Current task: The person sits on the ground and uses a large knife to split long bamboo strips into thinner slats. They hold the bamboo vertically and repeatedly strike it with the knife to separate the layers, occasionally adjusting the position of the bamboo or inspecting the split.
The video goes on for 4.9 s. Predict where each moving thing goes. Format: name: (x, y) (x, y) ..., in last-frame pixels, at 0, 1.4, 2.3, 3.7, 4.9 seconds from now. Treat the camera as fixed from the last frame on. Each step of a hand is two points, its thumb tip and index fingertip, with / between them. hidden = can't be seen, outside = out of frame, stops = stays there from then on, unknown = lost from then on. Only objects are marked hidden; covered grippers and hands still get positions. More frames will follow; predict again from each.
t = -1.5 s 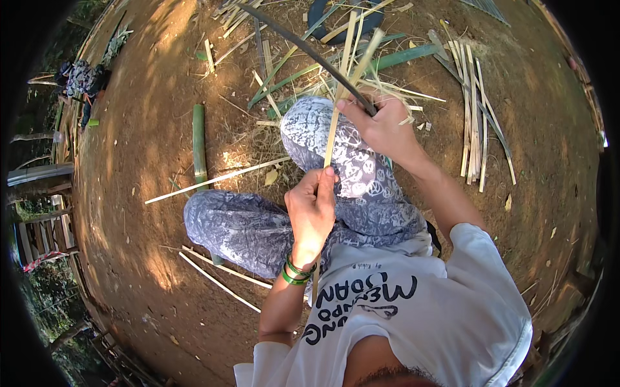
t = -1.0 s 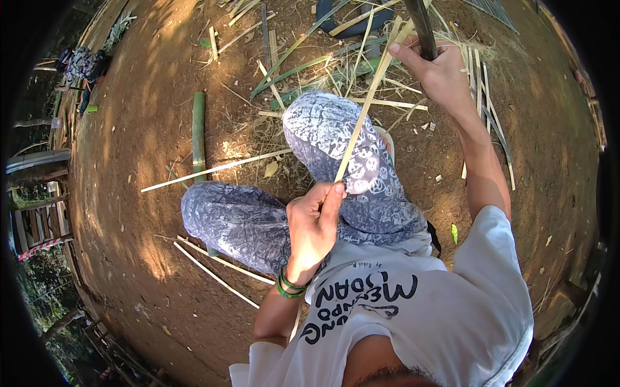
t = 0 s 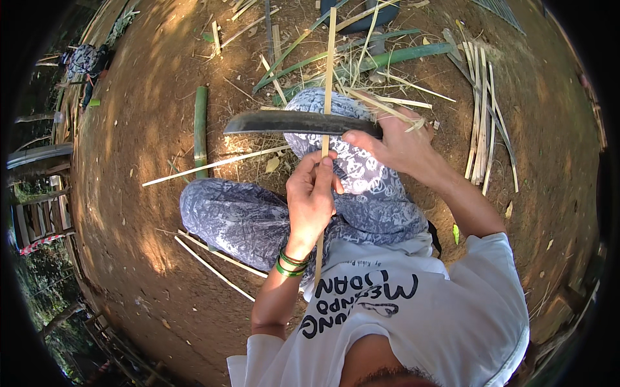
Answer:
large machete knife with wooden handle: (320, 124) (313, 136) (361, 52) (307, 145) (310, 150)
long thin bamboo strip: (325, 155) (320, 204) (308, 211) (321, 135) (322, 165)
left hand: (328, 160)/(336, 156) (318, 242)/(321, 233) (299, 247)/(313, 248) (322, 151)/(326, 165) (323, 185)/(325, 183)
right hand: (345, 140)/(357, 92) (335, 154)/(349, 106) (357, 113)/(349, 97) (336, 159)/(341, 106) (334, 167)/(341, 107)

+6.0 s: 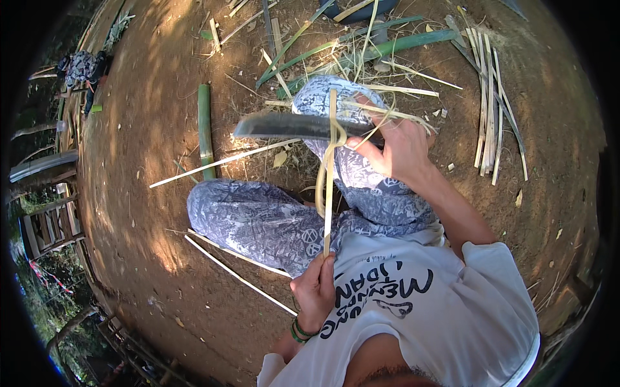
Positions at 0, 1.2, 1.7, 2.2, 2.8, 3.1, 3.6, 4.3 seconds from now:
large machete knife with wooden handle: (323, 128) (431, 28) (452, 16) (324, 126) (319, 136) (318, 139) (316, 148) (320, 156)
long thin bamboo strip: (328, 218) (331, 197) (327, 192) (330, 159) (332, 177) (334, 174) (329, 188) (325, 210)
left hand: (327, 261)/(328, 255) (313, 241)/(310, 242) (310, 224)/(315, 222) (332, 183)/(332, 196) (333, 202)/(331, 215) (335, 202)/(333, 214) (330, 222)/(325, 230) (323, 262)/(319, 271)
right hand: (354, 146)/(360, 96) (389, 63)/(383, 57) (404, 46)/(390, 37) (358, 140)/(355, 100) (349, 151)/(354, 96) (347, 154)/(355, 95) (345, 163)/(354, 101) (348, 170)/(358, 105)

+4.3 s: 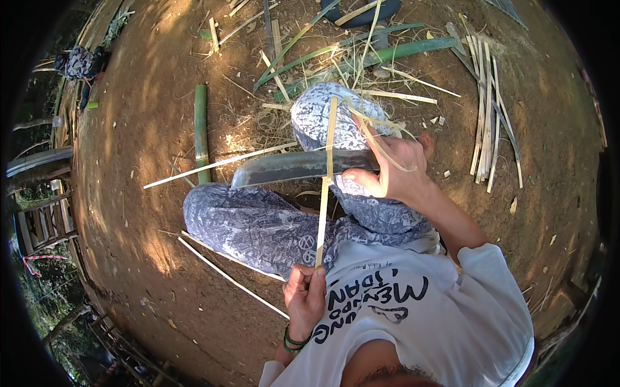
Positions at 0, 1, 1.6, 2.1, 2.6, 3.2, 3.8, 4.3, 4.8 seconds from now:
large machete knife with wooden handle: (320, 164) (363, 96) (320, 145) (322, 140) (326, 122) (327, 135) (347, 138) (423, 20) outside
long thin bamboo strip: (323, 218) (314, 206) (329, 190) (335, 194) (335, 200) (328, 223) (335, 231) (312, 224) (319, 201)
left hand: (320, 270)/(315, 279) (314, 236)/(312, 246) (331, 212)/(326, 224) (334, 220)/(329, 233) (334, 231)/(329, 243) (325, 265)/(320, 273) (325, 286)/(320, 294) (308, 261)/(304, 269) (314, 217)/(303, 219)
right hand: (347, 179)/(359, 114) (404, 134)/(398, 89) (347, 159)/(357, 102) (352, 153)/(361, 97) (355, 138)/(365, 93) (354, 153)/(365, 97) (374, 149)/(384, 91) (409, 78)/(399, 84) (371, 76)/(372, 85)

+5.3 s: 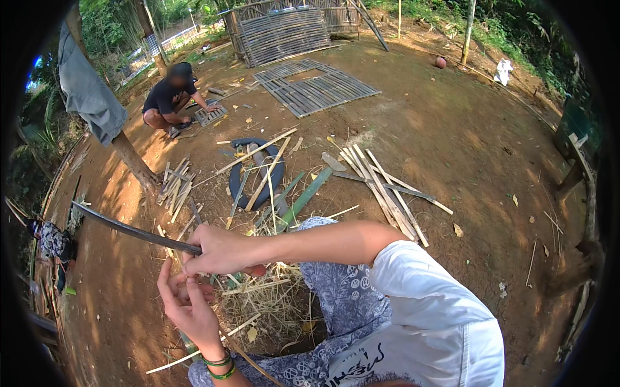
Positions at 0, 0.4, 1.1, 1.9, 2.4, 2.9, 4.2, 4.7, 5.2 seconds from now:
large machete knife with wooden handle: (155, 238) (188, 237) (202, 245) (207, 254) (209, 252) (218, 226) (220, 293) (224, 299) (217, 231)
long thin bamboo strip: (218, 327) (212, 305) (227, 317) (231, 337) (249, 329) (256, 329) (249, 327) (252, 324) (255, 332)
left hand: (187, 279)/(169, 260) (202, 275)/(195, 264) (208, 285)/(209, 284) (192, 296)/(204, 301) (221, 288)/(236, 296) (240, 289)/(242, 277) (223, 292)/(224, 273) (226, 293)/(226, 275) (235, 298)/(234, 278)
right hand: (190, 272)/(200, 271) (204, 267)/(211, 272) (212, 275)/(217, 280) (225, 273)/(232, 268) (220, 277)/(228, 277) (227, 258)/(236, 263) (242, 294)/(235, 264) (243, 298)/(241, 270) (239, 243)/(252, 237)

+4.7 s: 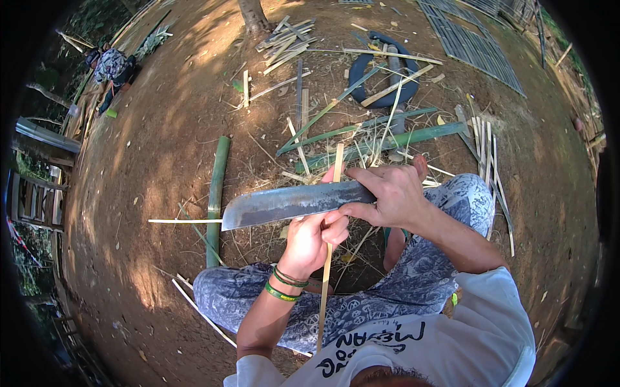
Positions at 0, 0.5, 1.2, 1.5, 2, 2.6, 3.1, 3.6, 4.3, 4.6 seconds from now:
large machete knife with wooden handle: (313, 200) (354, 113) (320, 186) (319, 205) (349, 135) (321, 217) (321, 200) (358, 120) (321, 154) (316, 188)
long thin bamboo strip: (329, 252) (330, 266) (333, 258) (332, 256) (330, 269) (334, 264) (334, 258) (327, 272) (337, 264) (333, 268)
left hand: (325, 198)/(329, 169) (334, 211)/(343, 182) (334, 205)/(336, 177) (332, 207)/(328, 177) (332, 222)/(341, 193) (338, 211)/(336, 181) (335, 206)/(344, 212) (330, 228)/(336, 198) (339, 213)/(344, 188) (341, 210)/(347, 191)
right hand: (341, 214)/(356, 177) (379, 146)/(390, 146) (349, 203)/(366, 171) (345, 217)/(362, 181) (376, 158)/(395, 152) (347, 225)/(355, 183) (349, 213)/(361, 175) (382, 146)/(395, 142) (353, 184)/(356, 164) (370, 179)/(366, 169)

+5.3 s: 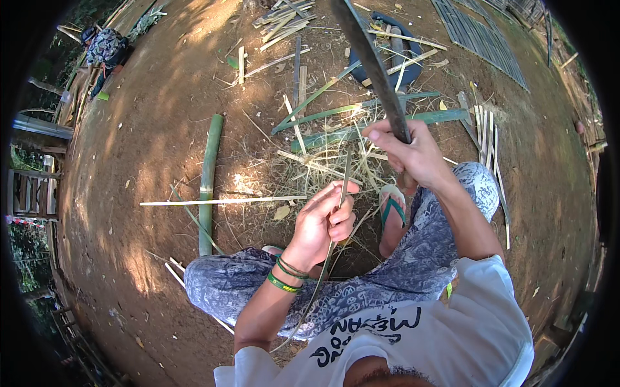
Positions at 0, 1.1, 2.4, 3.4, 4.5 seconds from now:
large machete knife with wooden handle: (379, 77) (447, 76) outside (235, 174) (253, 196)
long thin bamboo strip: (329, 256) (366, 210) (162, 207) (245, 126) (262, 128)
left hand: (336, 188)/(355, 188) (354, 227)/(352, 250) (178, 221)/(195, 213) (246, 183)/(246, 129) (267, 200)/(266, 156)
right hand: (371, 135)/(368, 137) (412, 102)/(405, 96) outside (289, 192)/(283, 115) (305, 187)/(299, 123)

